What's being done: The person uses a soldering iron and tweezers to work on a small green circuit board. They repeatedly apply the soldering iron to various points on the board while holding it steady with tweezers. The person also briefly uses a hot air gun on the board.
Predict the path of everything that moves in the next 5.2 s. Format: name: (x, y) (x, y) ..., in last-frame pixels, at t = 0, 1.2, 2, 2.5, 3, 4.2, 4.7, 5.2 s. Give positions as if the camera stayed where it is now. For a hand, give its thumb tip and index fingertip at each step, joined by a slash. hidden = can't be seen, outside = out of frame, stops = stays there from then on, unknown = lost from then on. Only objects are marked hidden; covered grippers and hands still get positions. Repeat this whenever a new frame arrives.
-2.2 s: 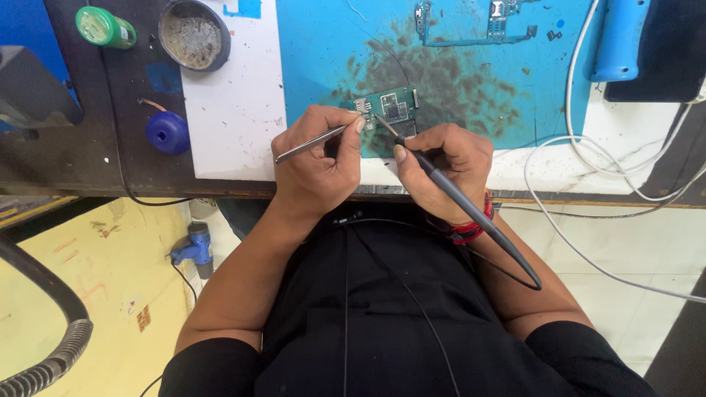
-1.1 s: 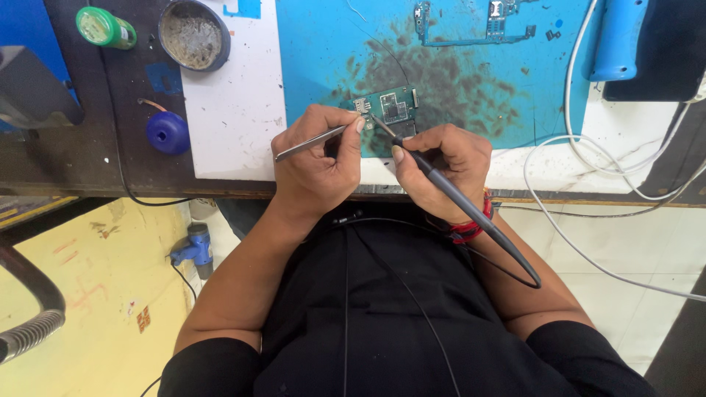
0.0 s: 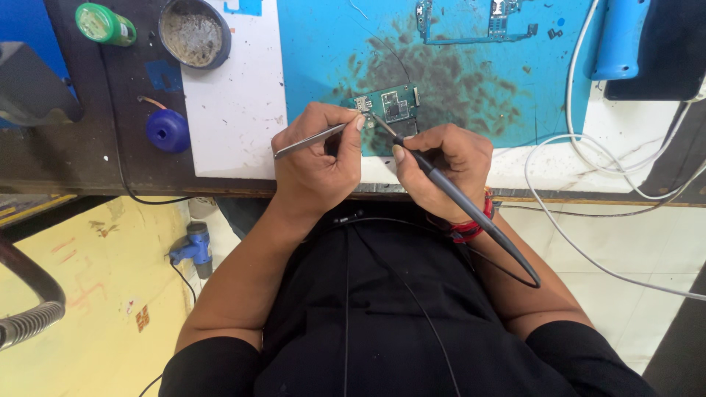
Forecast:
black soldering iron: (451, 190) (417, 195) (464, 176) (459, 180) stops
metal tweezers: (318, 137) (318, 146) (303, 124) (313, 123) stops
small green circuit board: (387, 106) (379, 106) (375, 87) stops
left hand: (359, 118)/(349, 118) (356, 120)/(343, 110) (348, 106)/(344, 104) (355, 107)/(348, 106) stops
right hand: (399, 147)/(413, 144) (388, 147)/(387, 124) (413, 132)/(424, 126) (403, 137)/(415, 133) (408, 134)/(421, 132) (400, 135)/(412, 129) stops

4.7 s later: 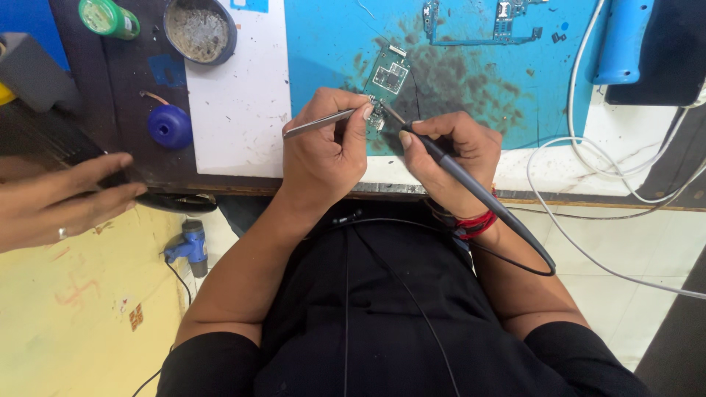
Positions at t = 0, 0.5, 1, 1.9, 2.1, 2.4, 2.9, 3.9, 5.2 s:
black soldering iron: (462, 178) (462, 177) (463, 177) (460, 177) (460, 177) (460, 176) (460, 176) (460, 177) (486, 164)

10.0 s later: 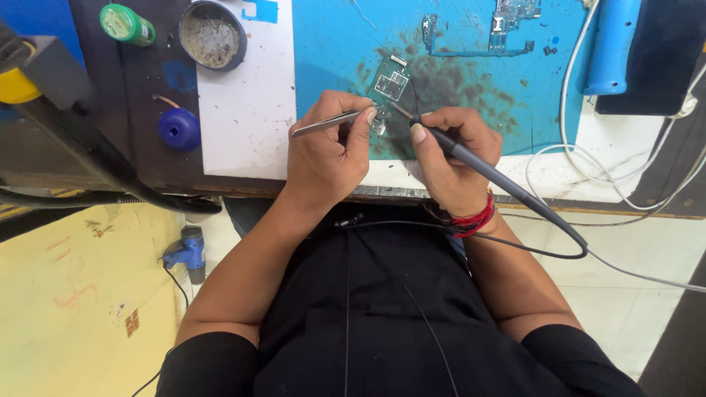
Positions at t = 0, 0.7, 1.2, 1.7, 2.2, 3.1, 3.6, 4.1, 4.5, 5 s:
black soldering iron: (478, 164) (470, 169) (473, 169) (467, 173) (470, 167) (464, 174) stops
metal tweezers: (333, 121) (184, 76) (155, 66) (170, 78) (174, 121) (327, 123) stops
left hand: (371, 111)/(361, 109) (211, 44)/(202, 41) (200, 36)/(194, 53) (209, 42)/(201, 51) (239, 75)/(229, 74) (366, 110)/(357, 105) stops
right hand: (420, 126)/(430, 120) (413, 129)/(424, 120) (416, 128)/(426, 117) (411, 136)/(421, 125) (415, 129)/(425, 118) (407, 134)/(421, 133) stops

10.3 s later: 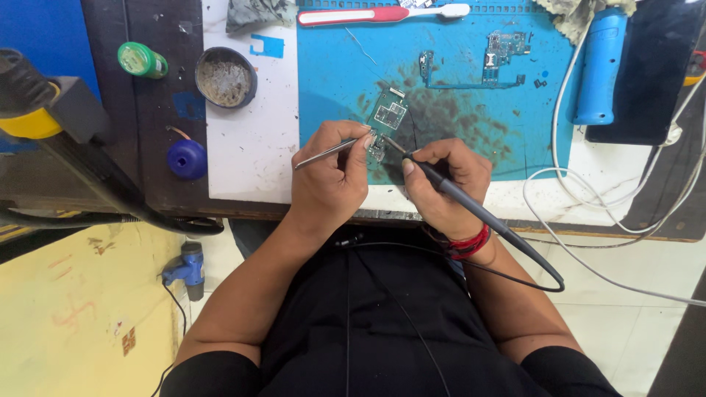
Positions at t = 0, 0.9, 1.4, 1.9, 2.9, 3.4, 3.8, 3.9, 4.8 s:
metal tweezers: (332, 150) (332, 150) (335, 150) (335, 150) (338, 166) (328, 159) (331, 152) (331, 152) (304, 154)
left hand: (368, 136)/(360, 131) (368, 138)/(362, 135) (372, 138)/(364, 135) (372, 140)/(364, 135) (370, 149)/(366, 142) (363, 143)/(357, 137) (365, 140)/(358, 134) (365, 140)/(358, 134) (342, 143)/(328, 132)
right hand: (410, 160)/(420, 157) (414, 159)/(428, 159) (407, 158)/(419, 157) (409, 158)/(419, 157) (409, 158)/(420, 157) (409, 157)/(421, 156) (409, 157)/(419, 156) (408, 158)/(419, 157) (425, 156)/(433, 150)

